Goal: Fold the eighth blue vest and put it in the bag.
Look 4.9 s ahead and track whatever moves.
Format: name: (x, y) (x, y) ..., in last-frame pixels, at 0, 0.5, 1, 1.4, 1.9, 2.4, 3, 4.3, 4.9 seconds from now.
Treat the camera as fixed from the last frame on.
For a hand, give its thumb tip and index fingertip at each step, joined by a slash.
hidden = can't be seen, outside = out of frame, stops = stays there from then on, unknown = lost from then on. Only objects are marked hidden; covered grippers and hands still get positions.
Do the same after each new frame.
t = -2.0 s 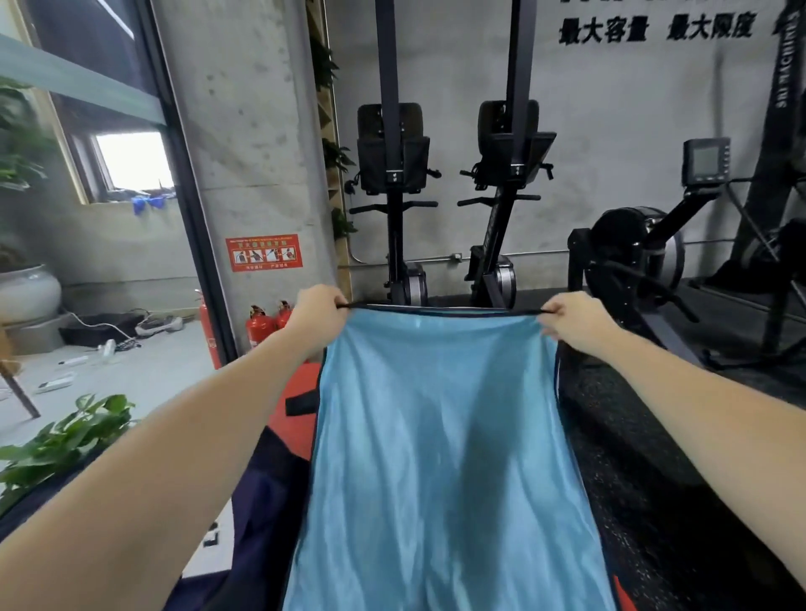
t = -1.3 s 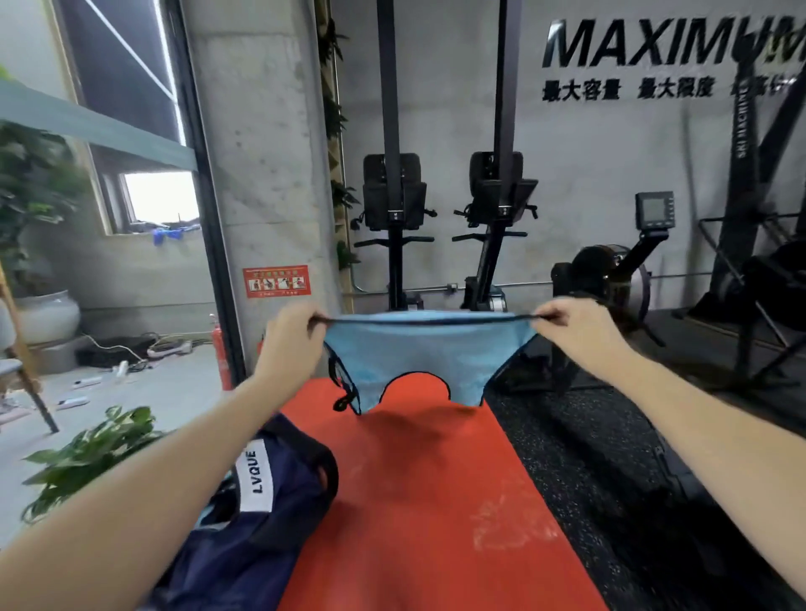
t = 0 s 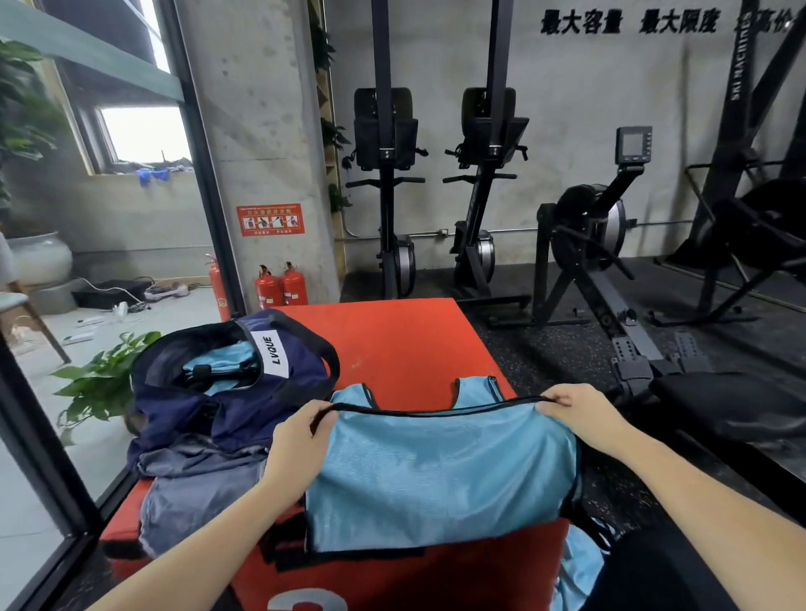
light blue vest with black trim: (438, 469) (418, 477) (412, 478) (407, 470) (412, 474) (416, 475) (455, 472) (430, 468) (432, 458)
left hand: (333, 414)/(341, 414) (325, 420)/(333, 412) (336, 399)/(343, 394) (341, 385)/(348, 381) (332, 401)/(338, 390) (359, 394)/(362, 388) (459, 384)/(464, 382) (343, 424)/(343, 424) (343, 404)/(339, 401)
right hand: (536, 412)/(536, 414) (452, 405)/(458, 405) (352, 396)/(352, 392) (361, 383)/(356, 381) (366, 403)/(364, 388) (415, 393)/(414, 386) (491, 382)/(494, 388) (503, 413)/(506, 414) (493, 399)/(496, 401)

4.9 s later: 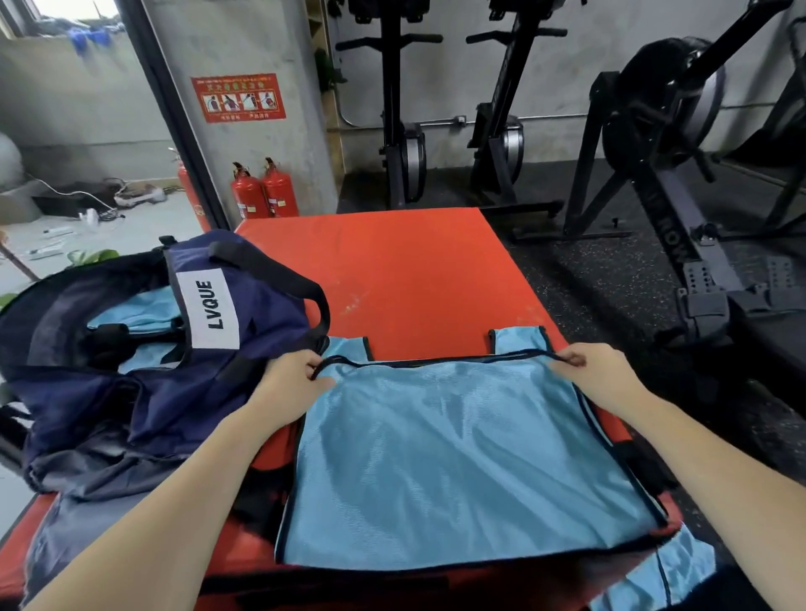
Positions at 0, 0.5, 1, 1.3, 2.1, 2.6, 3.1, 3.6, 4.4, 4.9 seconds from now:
light blue vest with black trim: (460, 454) (455, 435) (452, 433) (451, 431) (450, 446) (456, 438) (490, 380) (477, 362) (435, 428) (447, 436)
left hand: (331, 377)/(326, 373) (324, 345)/(317, 336) (424, 429)/(411, 394) (380, 449)/(359, 402) outside/(354, 525) (390, 525)/(340, 468) (416, 379)/(397, 346) (389, 324)/(375, 299) (364, 542)/(368, 500) (367, 570)/(368, 523)
right hand: (548, 367)/(552, 370) (537, 323)/(543, 318) (475, 421)/(482, 388) (534, 430)/(540, 385) (565, 519)/(570, 487) (619, 509)/(586, 478) (590, 490)/(585, 483) (493, 465)/(486, 466) (462, 522)/(467, 493) (579, 533)/(570, 524)

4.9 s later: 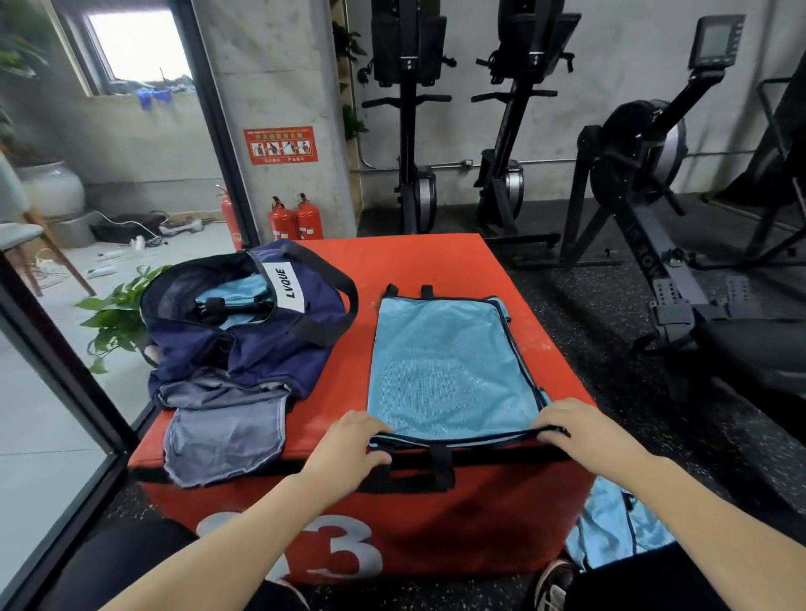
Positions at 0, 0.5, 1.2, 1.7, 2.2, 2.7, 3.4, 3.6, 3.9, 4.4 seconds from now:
light blue vest with black trim: (447, 372) (463, 391) (456, 376) (442, 381) (437, 378) (438, 384) (456, 383) (456, 382) (442, 381) (459, 358)
left hand: (391, 456)/(391, 430) (388, 417)/(386, 418) (389, 331)/(387, 336) (391, 334)/(381, 327) (396, 324)/(388, 303) (381, 327)/(382, 321) (408, 339)/(406, 341) (409, 339)/(399, 339) (453, 334)/(435, 323) (462, 345)/(461, 334)
right hand: (538, 437)/(533, 434) (542, 395)/(548, 405) (502, 323)/(506, 326) (463, 329)/(470, 319) (425, 304)/(434, 300) (447, 337)/(445, 331) (482, 333)/(479, 336) (492, 338)/(490, 340) (498, 372)/(507, 370) (499, 382)/(506, 376)

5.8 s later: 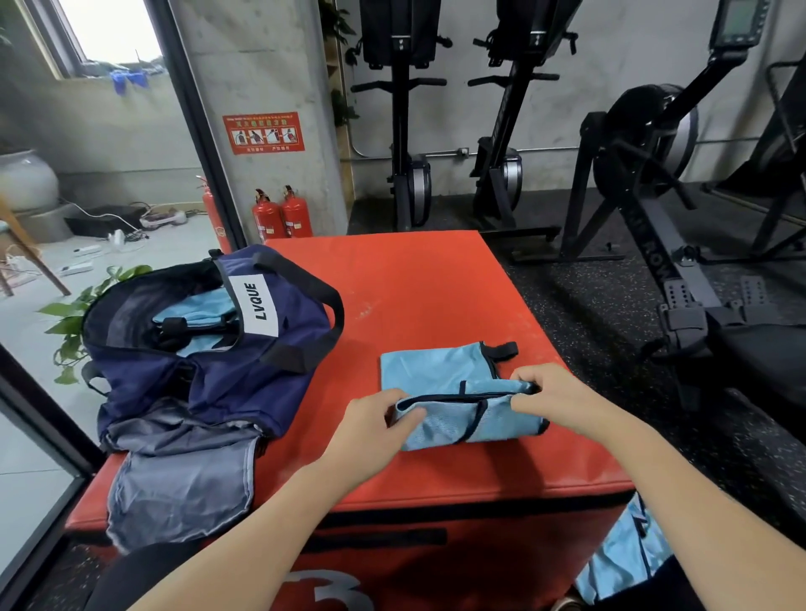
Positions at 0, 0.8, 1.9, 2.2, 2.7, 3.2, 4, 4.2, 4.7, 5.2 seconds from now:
light blue vest with black trim: (456, 397) (447, 399) (435, 400) (441, 395) (443, 378) (444, 376) (455, 392) (455, 395) (458, 394) (445, 391)
left hand: (421, 409)/(406, 424) (406, 379)/(387, 371) (391, 384)/(405, 385) (400, 396)/(403, 398) (415, 425)/(424, 428) (426, 417)/(421, 416) (433, 368)/(429, 377) (426, 370)/(420, 370) (437, 380)/(439, 386) (443, 401)/(435, 409)
right hand: (517, 404)/(528, 405) (461, 377)/(460, 356) (448, 367)/(461, 381) (468, 389)/(493, 407) (431, 448)/(440, 438) (439, 437)/(449, 422) (483, 382)/(485, 386) (486, 383)/(498, 386) (489, 371)/(507, 375) (462, 402)/(476, 410)

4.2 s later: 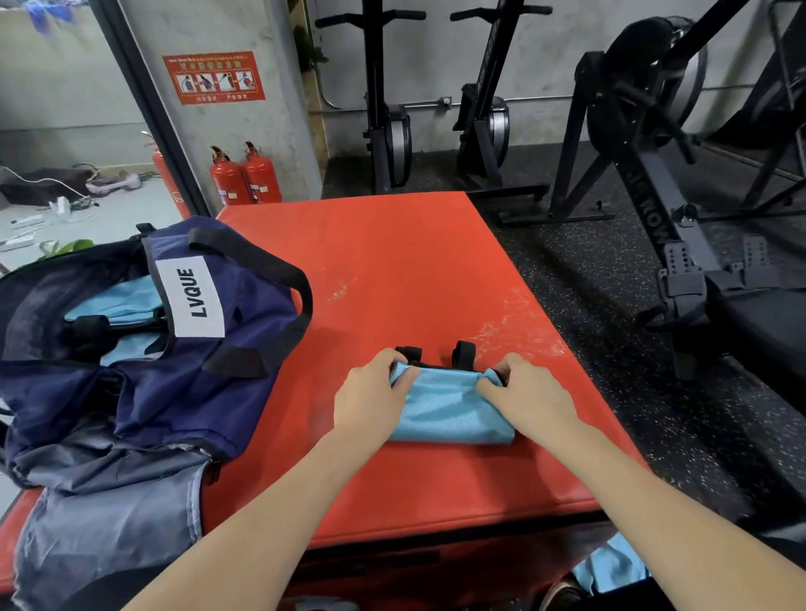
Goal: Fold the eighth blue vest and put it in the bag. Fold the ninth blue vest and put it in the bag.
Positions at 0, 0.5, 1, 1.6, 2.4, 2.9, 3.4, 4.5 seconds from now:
light blue vest with black trim: (447, 403) (450, 401) (436, 398) (396, 397) (36, 337) (130, 274) (136, 288) (138, 287)
left hand: (411, 367)/(404, 366) (425, 379)/(427, 383) (433, 406)/(424, 414) (362, 388)/(370, 377) outside (52, 284)/(54, 269) (64, 323)/(79, 287) (739, 495)/(722, 467)
right hand: (482, 379)/(496, 382) (486, 366)/(506, 368) (455, 404)/(471, 411) (417, 386)/(415, 377) (83, 324)/(62, 316) (144, 272)/(157, 250) (119, 296)/(163, 257) (757, 515)/(737, 509)

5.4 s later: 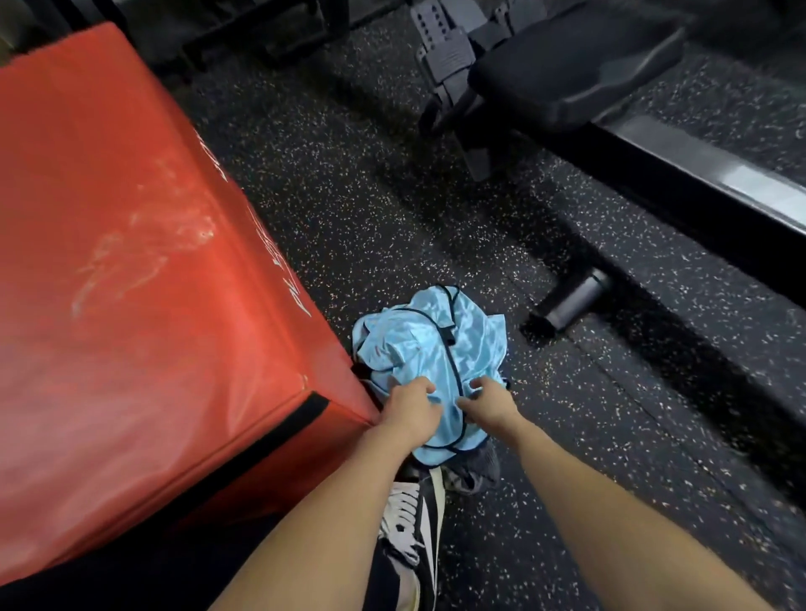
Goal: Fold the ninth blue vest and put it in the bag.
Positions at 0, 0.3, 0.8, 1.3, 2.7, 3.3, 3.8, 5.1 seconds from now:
light blue vest with black trim: (428, 359) (425, 360) (418, 320) hidden outside outside outside outside
left hand: (437, 403)/(433, 388) (436, 397)/(431, 377) (405, 262)/(421, 195) unknown
right hand: (458, 404)/(472, 392) (457, 394)/(459, 393) (418, 235)/(421, 238) unknown

